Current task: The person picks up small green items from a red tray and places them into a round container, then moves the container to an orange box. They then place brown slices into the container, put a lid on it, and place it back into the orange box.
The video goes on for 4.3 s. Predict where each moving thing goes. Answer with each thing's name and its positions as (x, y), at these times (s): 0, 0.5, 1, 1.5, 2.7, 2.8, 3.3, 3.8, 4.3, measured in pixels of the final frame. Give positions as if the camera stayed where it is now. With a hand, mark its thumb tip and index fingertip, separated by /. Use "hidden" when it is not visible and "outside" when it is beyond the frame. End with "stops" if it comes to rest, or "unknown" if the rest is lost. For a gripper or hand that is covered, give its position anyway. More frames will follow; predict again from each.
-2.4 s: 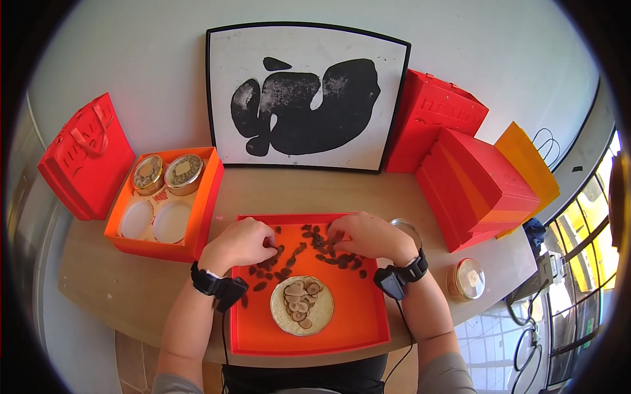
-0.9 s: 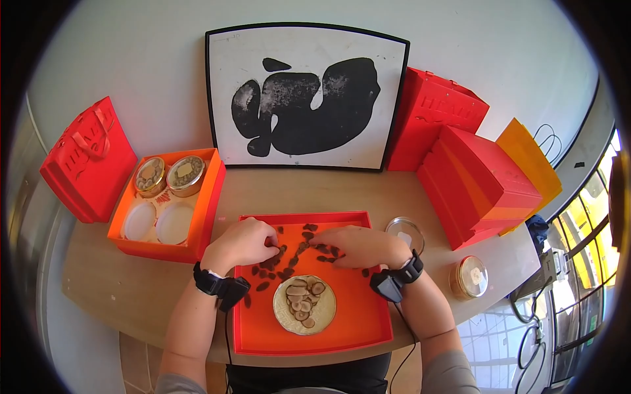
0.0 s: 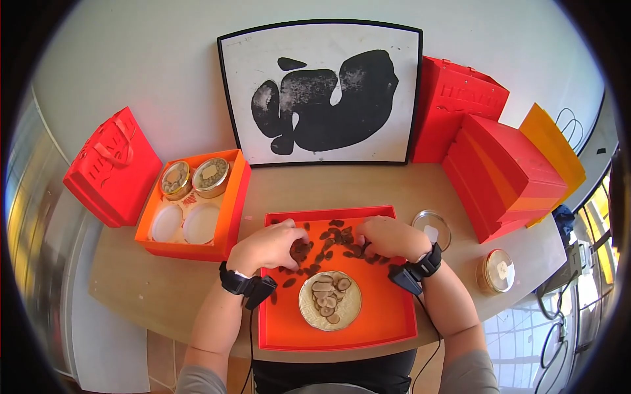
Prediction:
clear gold-rimmed lid: (431, 230) (431, 230) (431, 230) (431, 230) (430, 233) (431, 236) (432, 234) (400, 196) (310, 281)
left hand: (294, 265)/(301, 243) (291, 236)/(291, 233) (290, 232)/(301, 233) (303, 242)/(303, 237) (292, 272)/(302, 239) stops
right hand: (373, 252)/(368, 247) (372, 254)/(365, 245) (373, 254)/(368, 246) (373, 255)/(369, 244) (437, 213)/(432, 206) (436, 211)/(432, 207) (439, 212)/(434, 208) (415, 188)/(417, 181) (335, 286)/(330, 280)

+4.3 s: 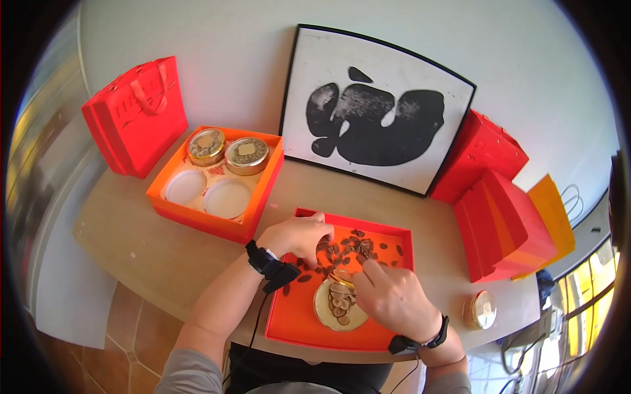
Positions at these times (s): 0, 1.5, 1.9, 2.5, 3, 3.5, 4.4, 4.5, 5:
round gold container of pale slices: (338, 305) (337, 317) (340, 307) (347, 293) (351, 293) (353, 292) (190, 166) (193, 172) (190, 180)
clear gold-rimmed lid: (347, 280) (334, 315) (339, 307) (348, 290) (351, 289) (354, 289) (188, 160) (190, 167) (190, 176)
left hand: (311, 267)/(325, 239) (310, 268)/(324, 239) (338, 239)/(344, 211) (343, 235)/(348, 209) (348, 299)/(360, 260) (334, 315)/(373, 271) (192, 186)/(182, 139) (193, 191)/(183, 147) (194, 200)/(188, 161)
right hand: (365, 288)/(364, 283) (331, 344)/(331, 293) (333, 335)/(337, 284) (341, 317)/(346, 265) (383, 227)/(380, 229) (369, 241)/(368, 239) (367, 249)/(365, 245) (366, 251)/(365, 247) (366, 255)/(364, 251)

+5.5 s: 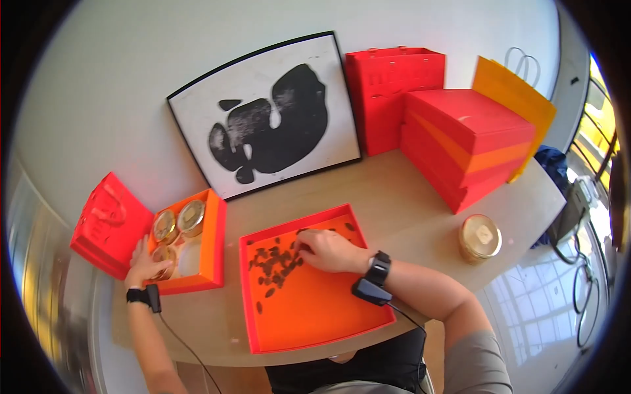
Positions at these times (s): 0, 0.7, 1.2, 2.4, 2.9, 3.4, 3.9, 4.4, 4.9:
round gold container with pale lining: (478, 240) (479, 241) (479, 241) (294, 292) (294, 287) (294, 275) (295, 279) (305, 278) (309, 278)
clear gold-rimmed lid: (483, 236) (481, 235) (480, 234) (291, 289) (291, 285) (296, 272) (297, 275) (302, 275) (305, 276)
left hand: (169, 265)/(144, 233) (270, 264)/(270, 243) (245, 248)/(245, 234) (241, 249)/(241, 233) (260, 275)/(261, 242) (284, 310)/(301, 240) (290, 309)/(300, 239) (287, 308)/(302, 243) (291, 309)/(308, 238)
right hand: (303, 251)/(301, 248) (402, 231)/(404, 201) (462, 253)/(480, 215) (296, 317)/(277, 275) (290, 312)/(280, 263) (287, 301)/(294, 250) (290, 304)/(292, 254) (292, 302)/(294, 252) (299, 301)/(294, 258)

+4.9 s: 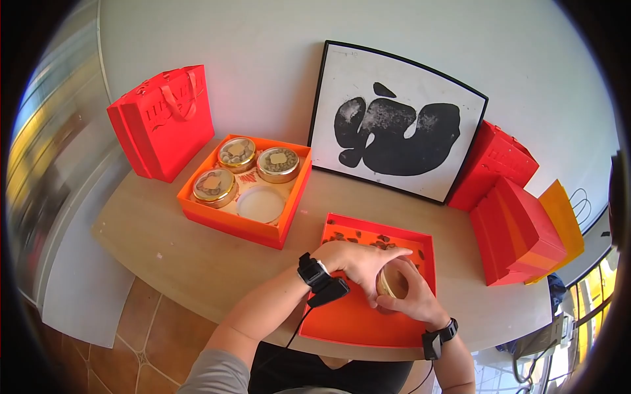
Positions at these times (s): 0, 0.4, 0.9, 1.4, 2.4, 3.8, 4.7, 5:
round gold container with pale lining: (391, 283) (390, 289) (387, 286) (386, 287) (387, 290) (385, 304) stops
clear gold-rimmed lid: (395, 280) (395, 284) (415, 272) (474, 259) (464, 278) stops
left hand: (367, 305)/(409, 249) (363, 303)/(411, 246) (356, 299)/(401, 249) (356, 302)/(384, 270) (369, 312)/(401, 271) (370, 327)/(401, 282) (349, 274)/(359, 257) (353, 265)/(353, 259)
right hand: (380, 300)/(388, 260) (392, 291)/(393, 257) (420, 270)/(422, 265) (487, 252)/(488, 247) (476, 269)/(486, 261) (406, 252)/(404, 244) (397, 274)/(395, 260) (400, 267)/(399, 261)

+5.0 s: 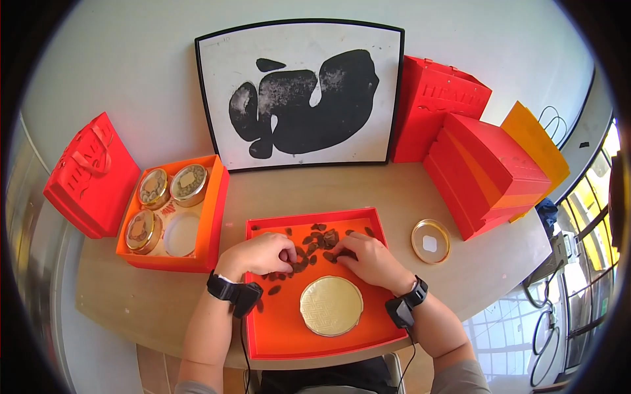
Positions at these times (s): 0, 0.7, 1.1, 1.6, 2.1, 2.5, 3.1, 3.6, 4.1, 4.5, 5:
left hand: (289, 270)/(289, 262) (300, 260)/(301, 251) (297, 264)/(301, 251) (283, 259)/(285, 247) (283, 256)/(281, 251) (288, 257)/(289, 255) (287, 256)/(288, 254) (284, 248)/(290, 246) (283, 243)/(292, 241) (288, 243)/(295, 240) (291, 247)/(296, 240)

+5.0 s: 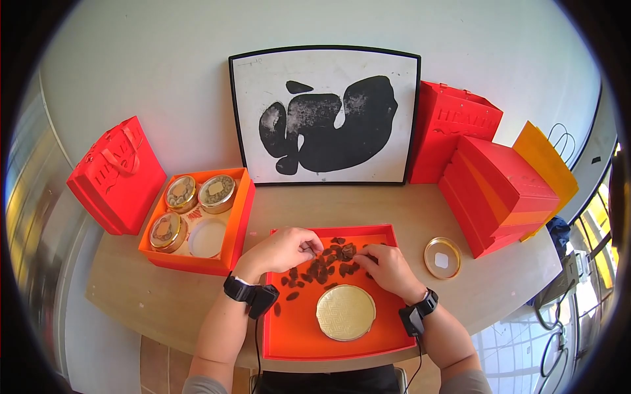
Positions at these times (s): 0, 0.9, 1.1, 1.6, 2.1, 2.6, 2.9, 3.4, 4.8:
oval brown slice: hidden hidden hidden hidden hidden (350, 284) (342, 319) stops
left hand: (312, 256)/(317, 249) (337, 286)/(339, 282) (343, 303)/(349, 298) (342, 305)/(349, 302) (342, 307)/(351, 299) (332, 293)/(329, 286) (314, 277)/(313, 260) (320, 283)/(320, 274) (315, 259)/(314, 256)
right hand: (358, 259)/(359, 256) (356, 257)/(365, 260) (357, 257)/(363, 257) (361, 256)/(359, 250) (359, 259)/(359, 251) (355, 279)/(352, 276) (362, 268)/(360, 250) (363, 280)/(355, 270) unknown

